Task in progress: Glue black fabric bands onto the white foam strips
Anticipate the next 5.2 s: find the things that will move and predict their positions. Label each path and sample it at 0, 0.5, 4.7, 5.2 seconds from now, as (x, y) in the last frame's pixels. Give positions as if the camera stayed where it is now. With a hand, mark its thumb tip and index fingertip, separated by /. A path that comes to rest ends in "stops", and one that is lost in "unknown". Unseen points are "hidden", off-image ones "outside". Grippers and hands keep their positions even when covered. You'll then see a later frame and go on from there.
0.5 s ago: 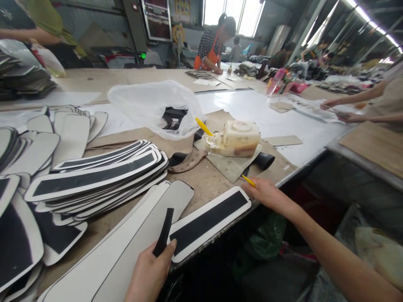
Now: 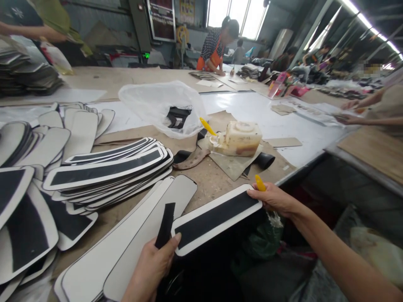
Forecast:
yellow-handled glue brush: (266, 197) (268, 204) (218, 122) (224, 126)
white foam strip with black band: (217, 216) (222, 214) (16, 211) (16, 211)
bunch of black fabric bands: (166, 226) (150, 231) hidden hidden
left hand: (182, 230)/(169, 250) (168, 235)/(152, 268) unknown
right hand: (249, 191)/(253, 197) (249, 195)/(251, 198) (212, 118)/(214, 124) (222, 121)/(221, 126)

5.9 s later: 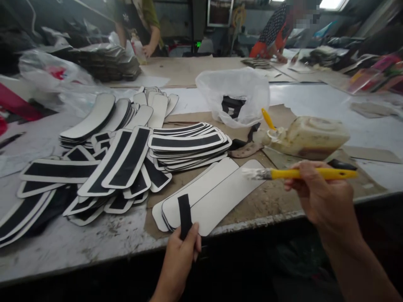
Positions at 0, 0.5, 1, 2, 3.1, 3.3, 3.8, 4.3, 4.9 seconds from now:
yellow-handled glue brush: (299, 174) (248, 210) (271, 202) (273, 211) (297, 195) (271, 218) (259, 216) (282, 212) (260, 248)
white foam strip: (225, 198) (239, 202) (238, 204) (246, 202) stops
bunch of black fabric bands: (185, 216) (194, 214) (196, 212) (203, 209) (204, 208) (204, 206) (203, 208) (201, 209) (225, 232)
left hand: (199, 220)/(198, 248) (205, 220)/(205, 246) (208, 218)/(207, 243) (216, 215)/(212, 240) (216, 214)/(215, 238) (215, 213)/(215, 238) (213, 215)/(215, 237) (214, 216)/(214, 231) (241, 239)/(249, 266)
right hand: (300, 161)/(297, 166) (249, 203)/(248, 206) (268, 196)/(266, 199) (273, 206)/(270, 214) (287, 194)/(281, 192) (265, 216)/(259, 215) (263, 210)/(260, 212) (276, 206)/(271, 209) (239, 231)/(239, 238)

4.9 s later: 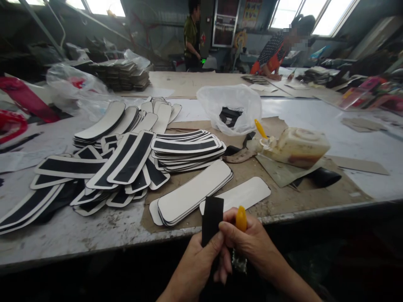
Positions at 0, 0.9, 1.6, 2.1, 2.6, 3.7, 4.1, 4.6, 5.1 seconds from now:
yellow-handled glue brush: (241, 235) (258, 228) (267, 233) (296, 223) (255, 216) (217, 199) (215, 199) (213, 197) (213, 196)
white foam strip: (237, 198) (237, 198) (237, 198) (237, 198) (236, 200) (237, 207) stops
bunch of black fabric bands: (212, 222) (230, 231) (237, 245) (192, 217) (196, 205) (189, 201) stops
black fabric band: hidden hidden (254, 219) (286, 205) (246, 228) (233, 213) stops
left hand: (225, 228)/(232, 254) (238, 237)/(239, 252) (244, 250)/(248, 269) (209, 216)/(205, 228) (207, 209)/(200, 226) (197, 206)/(193, 221) (203, 203)/(198, 215) stops
right hand: (223, 220)/(224, 228) (242, 205)/(251, 222) (257, 209)/(257, 216) (283, 199)/(280, 208) (241, 216)/(250, 225) (209, 203)/(215, 207) stops

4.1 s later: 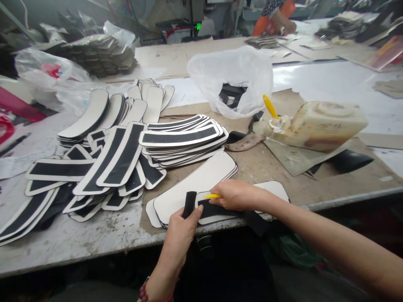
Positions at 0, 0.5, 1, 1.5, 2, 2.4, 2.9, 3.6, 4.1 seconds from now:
yellow-handled glue brush: (217, 196) (214, 195) (214, 194) (300, 197) (293, 195) (293, 195) (289, 195) stops
white foam strip: (242, 202) (242, 202) (242, 202) (241, 210) (241, 213) (239, 213) stops
bunch of black fabric bands: (189, 205) (190, 205) (190, 204) (188, 211) (192, 215) (192, 214) (193, 214) (192, 214) hidden
left hand: (203, 203)/(198, 216) (206, 204)/(198, 216) (204, 205)/(199, 214) (205, 210)/(194, 224) (206, 212)/(202, 222) (208, 213)/(202, 222) (209, 215)/(200, 229) (209, 214)/(199, 225) unknown
right hand: (212, 204)/(217, 204) (212, 203)/(215, 202) (213, 204)/(217, 203) (284, 201)/(287, 207) (282, 199)/(281, 201) (282, 199)/(284, 200) (278, 198)/(279, 198) stops

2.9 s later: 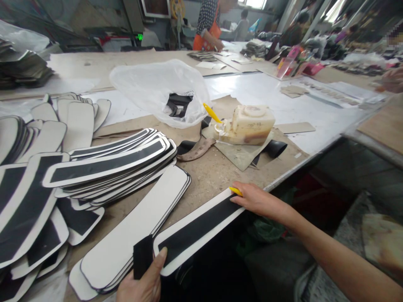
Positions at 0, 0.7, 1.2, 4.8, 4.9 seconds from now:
yellow-handled glue brush: (239, 192) (238, 190) (239, 191) (206, 191) (203, 196)
white foam strip: (200, 229) (200, 230) (201, 227) outside outside
bunch of black fabric bands: (143, 256) (143, 255) hidden hidden outside
black fabric band: (200, 228) (199, 229) (201, 226) outside outside
right hand: (232, 199)/(233, 198) (233, 198)/(234, 197) (232, 198)/(235, 195) (206, 165)/(199, 175) (199, 173)/(196, 184)

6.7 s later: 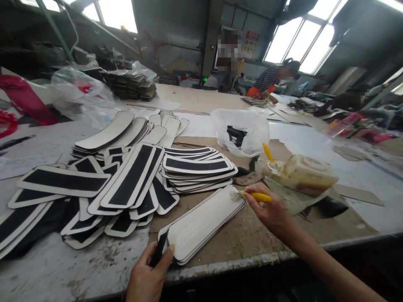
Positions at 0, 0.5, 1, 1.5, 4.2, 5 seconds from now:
yellow-handled glue brush: (253, 196) (251, 212) (213, 222) (252, 209) (255, 253) (285, 241)
bunch of black fabric bands: (159, 248) (160, 244) (156, 245) (155, 243) (217, 277) (150, 247)
black fabric band: hidden hidden hidden hidden (229, 258) (253, 232)
left hand: (172, 241)/(163, 239) (175, 239)/(170, 236) (172, 238)/(170, 232) (172, 238)/(169, 234) (232, 277)/(233, 288) (166, 241)/(164, 245)
right hand: (246, 194)/(245, 195) (242, 209)/(240, 210) (208, 216)/(209, 220) (242, 205)/(242, 208) (239, 251)/(241, 268) (264, 223)/(272, 231)

